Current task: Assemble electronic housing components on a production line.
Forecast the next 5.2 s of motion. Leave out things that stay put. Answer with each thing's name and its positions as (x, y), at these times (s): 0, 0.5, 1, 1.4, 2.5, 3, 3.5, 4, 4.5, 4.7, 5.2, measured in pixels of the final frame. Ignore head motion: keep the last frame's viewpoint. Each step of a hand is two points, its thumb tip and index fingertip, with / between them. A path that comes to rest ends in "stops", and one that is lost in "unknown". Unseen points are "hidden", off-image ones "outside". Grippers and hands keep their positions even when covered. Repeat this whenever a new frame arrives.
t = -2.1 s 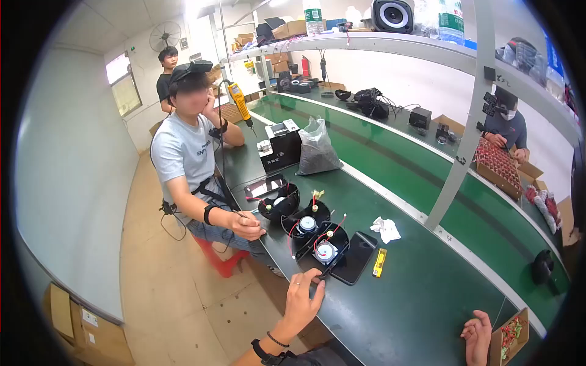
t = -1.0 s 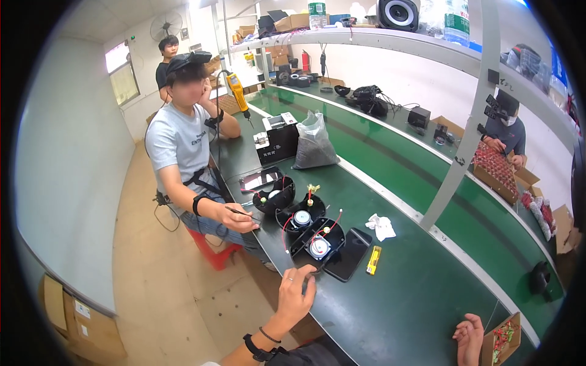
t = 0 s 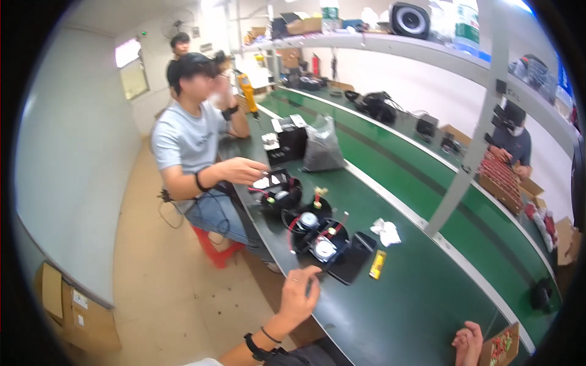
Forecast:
left hand: (316, 283)/(318, 270) (311, 282)/(308, 272) (306, 285)/(309, 285) (318, 273)/(319, 256) (346, 300)/(347, 296) (347, 299)/(348, 297) (344, 298)/(346, 295) (319, 268)/(316, 235) (314, 268)/(317, 240) (305, 266)/(316, 228) (302, 235)/(294, 203)

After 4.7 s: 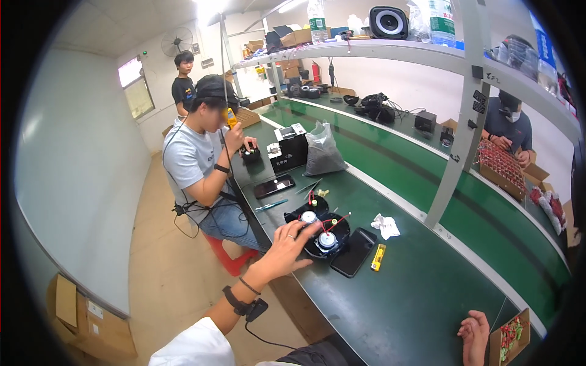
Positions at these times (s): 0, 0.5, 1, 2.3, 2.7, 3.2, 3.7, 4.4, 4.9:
black housing half with speaker and red wire: (307, 214) (310, 214) (375, 245) (460, 318) (460, 317) (457, 317) (460, 317) (466, 321) (464, 320)
green battery with red lead: (313, 202) (317, 199) (396, 218) (476, 316) (476, 315) (474, 316) (475, 316) (476, 321) (477, 321)
left hand: (310, 262)/(318, 225) (307, 233)/(298, 205) (362, 277)/(350, 224) (447, 310)/(458, 299) (446, 309)/(457, 298) (442, 312)/(453, 301) (445, 307)/(454, 295) (449, 303)/(454, 296) (449, 308)/(455, 296)
right hand: (472, 320)/(470, 311) (473, 318)/(472, 312) (470, 325)/(470, 315) (465, 323)/(471, 313) (465, 322)/(470, 313) (465, 323)/(480, 315) (464, 324)/(475, 319) (462, 332)/(482, 320) (464, 327)/(479, 319)

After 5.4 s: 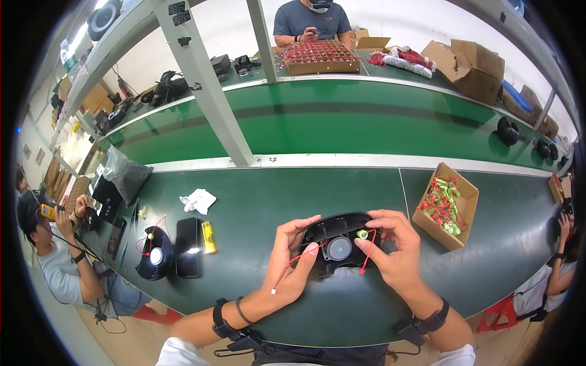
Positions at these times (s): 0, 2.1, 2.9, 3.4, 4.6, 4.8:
black housing half with speaker and red wire: (338, 244) (343, 261) (354, 265) (354, 263) (360, 277) (355, 257)
green battery with red lead: (362, 234) (340, 232) (349, 242) (350, 240) (358, 255) (351, 243)
left hand: (315, 247)/(309, 221) (321, 240)/(323, 230) (337, 250)/(336, 245) (331, 252)/(334, 244) (354, 262)/(356, 219) (346, 256)/(343, 211)
right hand: (360, 243)/(370, 224) (339, 246)/(351, 215) (346, 254)/(356, 222) (347, 254)/(355, 222) (356, 259)/(357, 229) (370, 245)/(383, 206)

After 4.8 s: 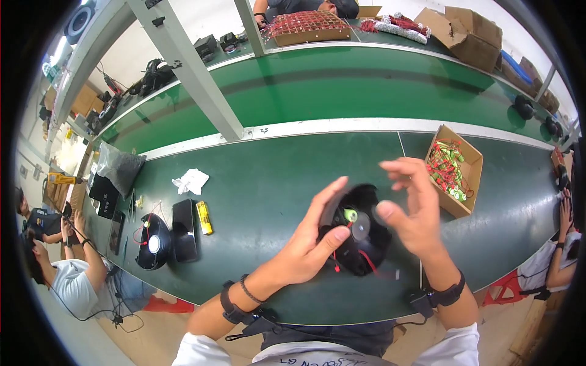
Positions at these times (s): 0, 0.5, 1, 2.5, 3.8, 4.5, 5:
black housing half with speaker and red wire: (355, 230) (326, 203) (324, 206) (356, 218) (368, 199) (363, 215) (374, 221)
green battery with red lead: (350, 215) (322, 206) (329, 217) (356, 189) hidden hidden hidden
left hand: (346, 229)/(339, 180) (325, 218)/(291, 171) (334, 220)/(299, 187) (351, 189)/(347, 175) (370, 199)/(377, 183) (368, 199)/(374, 182) (377, 203)/(382, 182)
right hand: (370, 216)/(382, 173) (353, 232)/(354, 221) (355, 223)/(355, 224) (556, 201)/(566, 208) (510, 205)/(514, 203) (534, 223)/(528, 225) (542, 210)/(529, 215)

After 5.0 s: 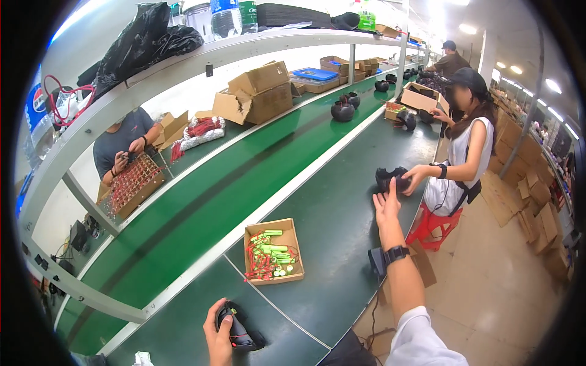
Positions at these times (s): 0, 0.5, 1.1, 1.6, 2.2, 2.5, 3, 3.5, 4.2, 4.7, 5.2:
black housing half with speaker and red wire: (240, 328) (249, 327) outside outside (220, 365) (212, 359) outside (218, 363) outside outside outside
black housing cover shell: (392, 180) (398, 206) (236, 360) (226, 359) (216, 349) (215, 346) (224, 350) (213, 343) (202, 354) (224, 365) outside
left hand: (231, 318)/(227, 301) (244, 312)/(236, 296) (214, 358)/(207, 341) (223, 363)/(217, 344) (225, 365)/(219, 346) (216, 358)/(213, 342) (206, 363)/(221, 346) (208, 365)/(225, 350) outside/(208, 348) outside/(218, 357) outside/(222, 360)
right hand: (391, 179)/(386, 189) (375, 172)/(373, 165) (236, 358)/(229, 333) (234, 350)/(227, 343) (236, 356)/(228, 346) (234, 362)/(226, 347) (238, 350)/(225, 342) (231, 356)/(216, 337) outside/(210, 350) outside/(220, 349) outside/(224, 354)

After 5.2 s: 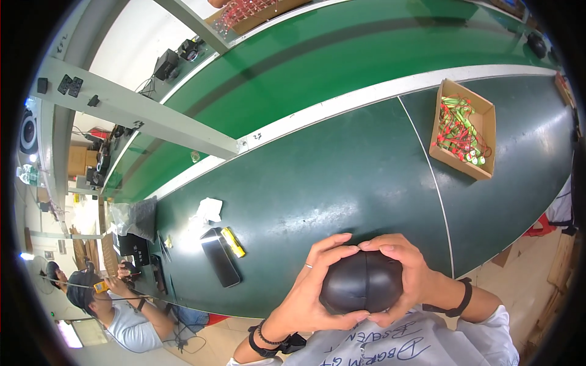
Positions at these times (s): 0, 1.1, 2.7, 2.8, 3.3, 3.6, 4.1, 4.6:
black housing half with speaker and red wire: (344, 282) (322, 330) (317, 324) (281, 330) (178, 302) (155, 291) (153, 271) (150, 281)
black housing cover shell: (385, 280) (401, 245) stops
green battery with red lead: hidden (329, 320) (342, 320) (348, 310) (436, 226) (344, 264) (328, 260) (330, 228)
left hand: (362, 315)/(356, 248) (328, 343)/(318, 265) (341, 326)/(325, 285) (316, 335)/(273, 281) (172, 321)/(167, 297) (150, 301)/(151, 302) (158, 265)/(152, 283) (183, 285)/(165, 296)
right hand: (365, 315)/(381, 248) (339, 332)/(340, 314) (362, 329)/(367, 321) (377, 318)/(377, 307) (461, 239)/(445, 242) (361, 270)/(359, 269) (341, 265)/(342, 260) (344, 243)/(343, 227)

